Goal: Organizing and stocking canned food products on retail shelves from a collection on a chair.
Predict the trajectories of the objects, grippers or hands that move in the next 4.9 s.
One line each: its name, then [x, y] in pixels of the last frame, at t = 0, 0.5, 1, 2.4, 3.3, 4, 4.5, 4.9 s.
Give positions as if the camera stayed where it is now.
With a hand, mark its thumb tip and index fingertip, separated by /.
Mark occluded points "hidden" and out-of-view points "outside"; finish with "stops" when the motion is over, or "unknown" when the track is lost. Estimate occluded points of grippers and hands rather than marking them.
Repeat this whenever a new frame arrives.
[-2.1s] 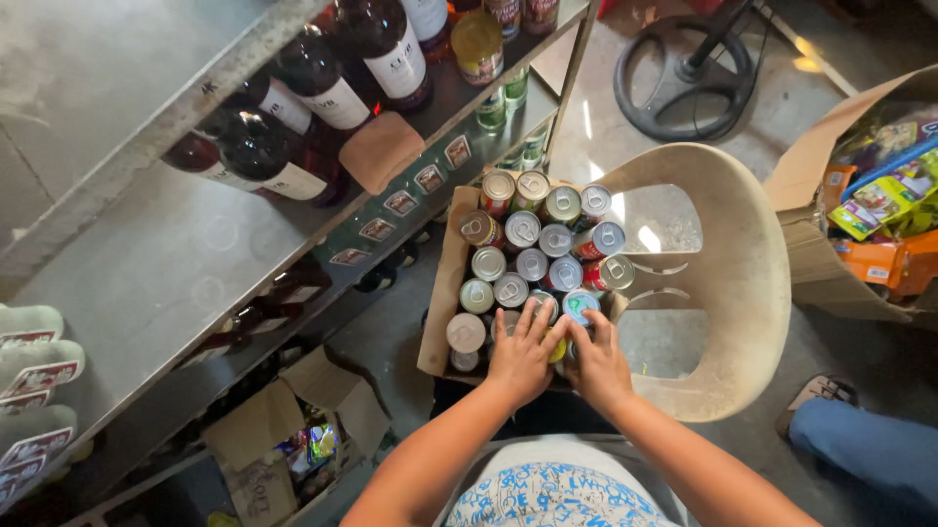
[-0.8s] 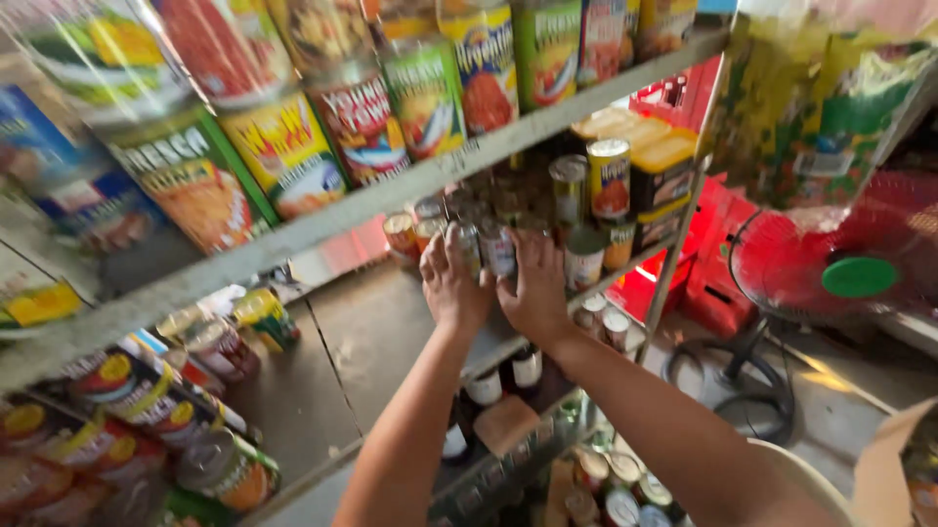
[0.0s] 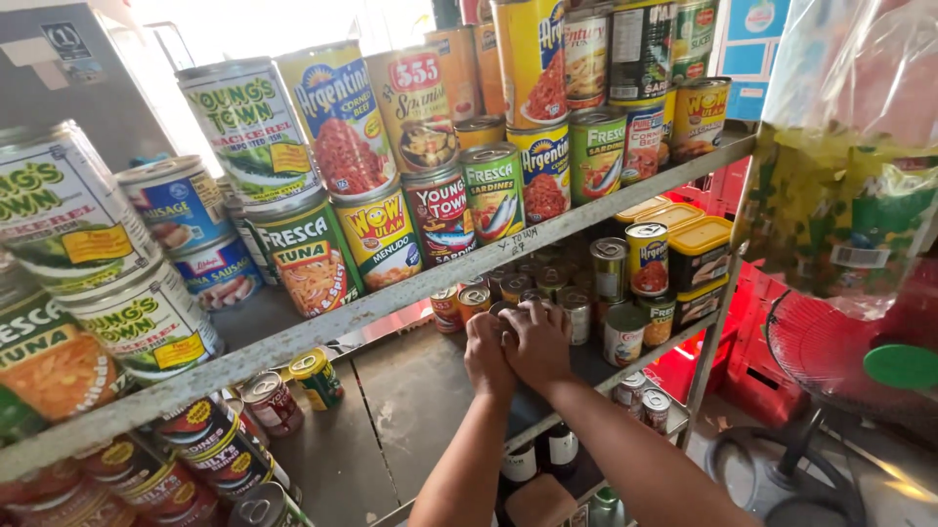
small white-label can with silver lid: [504, 321] [534, 338] [718, 513] outside outside outside stops
left hand: [505, 332]/[492, 321] [522, 344]/[514, 325] outside/[686, 490] outside outside outside/[577, 489] [596, 365]/[589, 318] [603, 356]/[593, 313]
right hand: [505, 334]/[504, 311] [526, 351]/[529, 308] outside/[714, 464] outside outside [603, 519]/[597, 477] [601, 341]/[629, 300] [605, 344]/[625, 313]

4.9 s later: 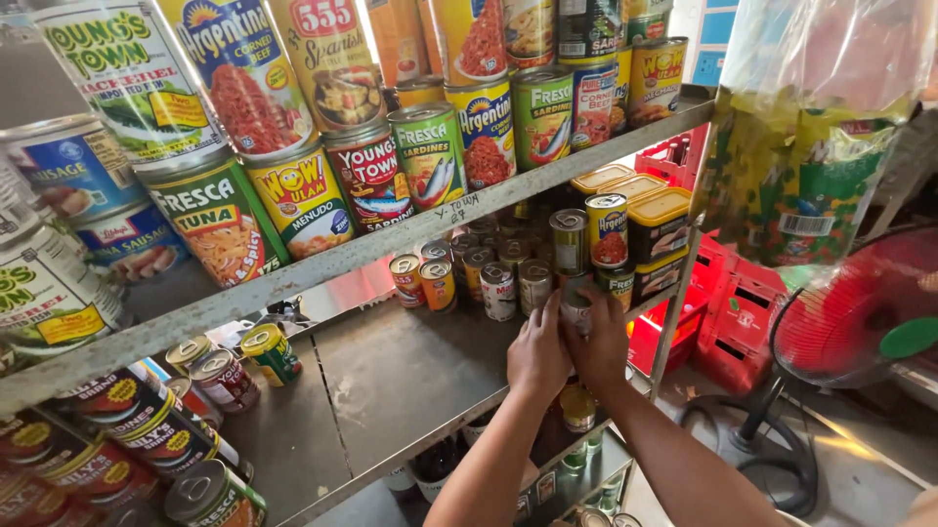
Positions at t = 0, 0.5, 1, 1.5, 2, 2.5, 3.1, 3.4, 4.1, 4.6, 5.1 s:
white can with green-marked lid: [577, 306] [575, 332] outside outside outside outside outside stops
olive-label can with gray pull-tab lid: [567, 240] [567, 240] hidden hidden hidden hidden hidden hidden [571, 230] [572, 234] [587, 266]
left hand: [561, 331]/[553, 288] [579, 350]/[544, 308] outside/[615, 496] outside outside outside outside outside/[601, 490] [586, 248]/[542, 210] [584, 256]/[553, 223] [599, 292]/[561, 250]
right hand: [564, 320]/[584, 289] [555, 353]/[583, 301] outside/[626, 490] outside outside outside outside [598, 511]/[602, 469] [582, 250]/[588, 206] [580, 257]/[573, 221] [583, 303]/[601, 253]

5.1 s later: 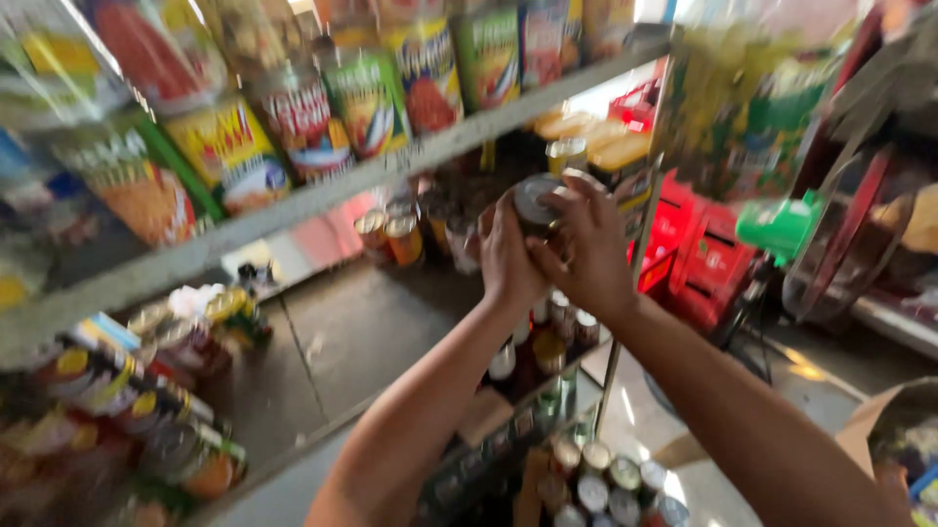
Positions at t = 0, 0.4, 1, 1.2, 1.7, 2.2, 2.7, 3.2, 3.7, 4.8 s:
olive-label can with gray pull-tab lid: [538, 208] [614, 379] outside outside outside outside stops
yellow Argentina corned beef can: [567, 158] [567, 158] [567, 158] [567, 158] [567, 158] [567, 158] [567, 158] [567, 158] [579, 155] [605, 350]
left hand: [555, 235]/[514, 193] [619, 404]/[578, 329] outside outside outside outside [579, 524]/[567, 452] [578, 264]/[559, 205] [585, 190]/[559, 152] [606, 404]/[573, 341]
right hand: [536, 247]/[552, 193] [590, 400]/[624, 326] outside outside outside outside [589, 525]/[575, 458] [562, 213]/[578, 174] [562, 164]/[587, 121] [598, 394]/[600, 316]

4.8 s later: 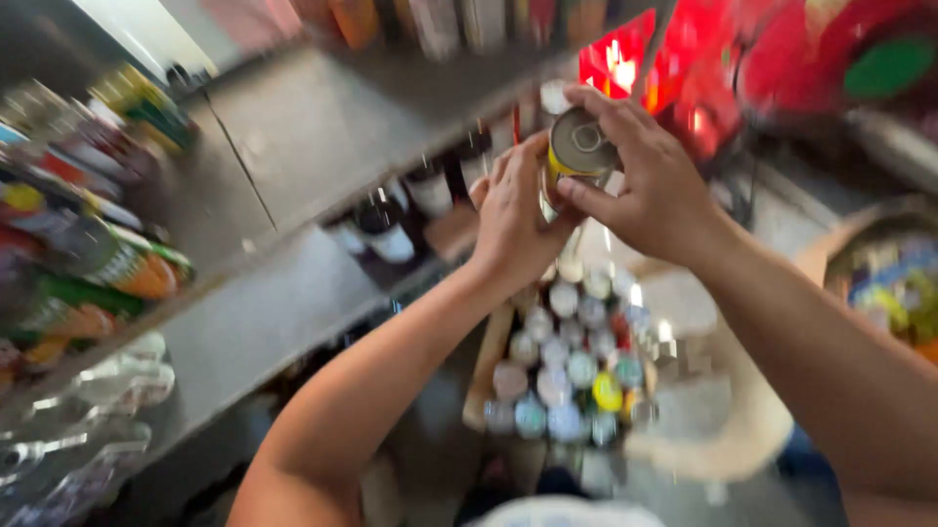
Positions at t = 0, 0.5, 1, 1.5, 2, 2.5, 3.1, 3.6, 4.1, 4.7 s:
yellow Argentina corned beef can: [580, 149] [596, 398] [607, 424] [608, 412] [601, 419] stops
left hand: [575, 209]/[544, 135] [588, 424]/[582, 369] [582, 453]/[589, 400] [589, 436]/[595, 386] [591, 440]/[589, 389] [586, 440]/[588, 388] [585, 445]/[586, 394] [585, 441]/[582, 387] [575, 340]/[564, 278] [451, 81]/[404, 13]
right hand: [564, 189]/[575, 92] [592, 420]/[593, 366] [604, 447]/[608, 400] [609, 432]/[606, 386] [614, 437]/[598, 401] [611, 430]/[597, 396] [613, 445]/[601, 397] [606, 446]/[596, 390] [583, 335]/[584, 285] [449, 73]/outside

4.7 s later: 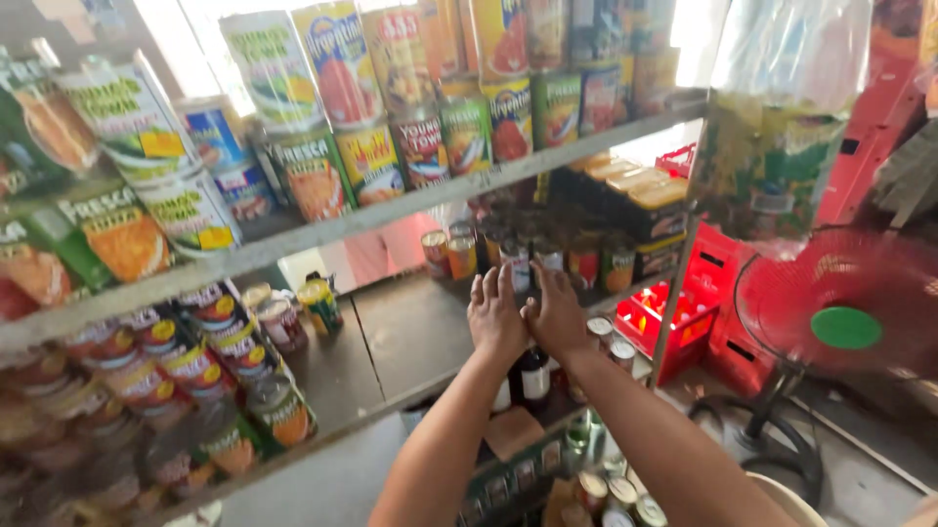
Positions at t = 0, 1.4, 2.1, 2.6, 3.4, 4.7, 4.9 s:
white can with red lettering: [516, 271] [509, 278] [537, 314] [611, 488] [603, 526] [613, 526] outside
left hand: [530, 305]/[505, 263] [507, 293]/[492, 253] [520, 341]/[518, 295] [620, 508]/[598, 461] outside/[586, 495] outside/[574, 499] [583, 473]/[577, 428]
right hand: [531, 301]/[536, 258] [510, 289]/[517, 276] [522, 335]/[543, 283] [606, 507]/[604, 459] outside/[595, 489] outside/[624, 477] [608, 482]/[626, 432]

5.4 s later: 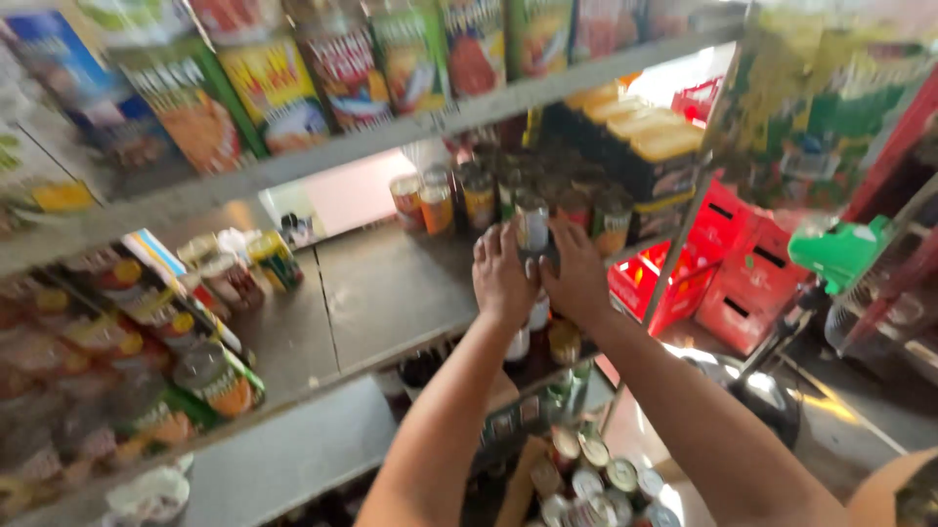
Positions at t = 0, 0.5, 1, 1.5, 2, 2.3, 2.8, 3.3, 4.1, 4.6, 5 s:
white can with red lettering: [589, 514] [589, 514] [589, 514] [589, 514] [589, 514] [589, 514] [617, 492] [615, 495] [615, 495] hidden hidden
cream-label can with pull-tab lid: [532, 227] [516, 218] [521, 235] [529, 249] [629, 441] [650, 494] [650, 508] [647, 523] outside hidden hidden
left hand: [531, 261]/[511, 217] [535, 256]/[504, 205] [523, 248]/[516, 203] [530, 270]/[511, 223] [626, 478]/[615, 416] [615, 519]/[610, 469] [611, 519]/[613, 487] outside/[624, 497] [624, 320]/[619, 277] [592, 238]/[584, 198] [582, 240]/[571, 196]
right hand: [543, 261]/[549, 219] [522, 238]/[522, 208] [523, 246]/[529, 230] [530, 280]/[554, 223] [617, 466]/[628, 421] [632, 517]/[646, 481] outside/[648, 493] outside/[643, 495] [621, 332]/[635, 291] [595, 235]/[607, 182] [581, 231]/[586, 204]

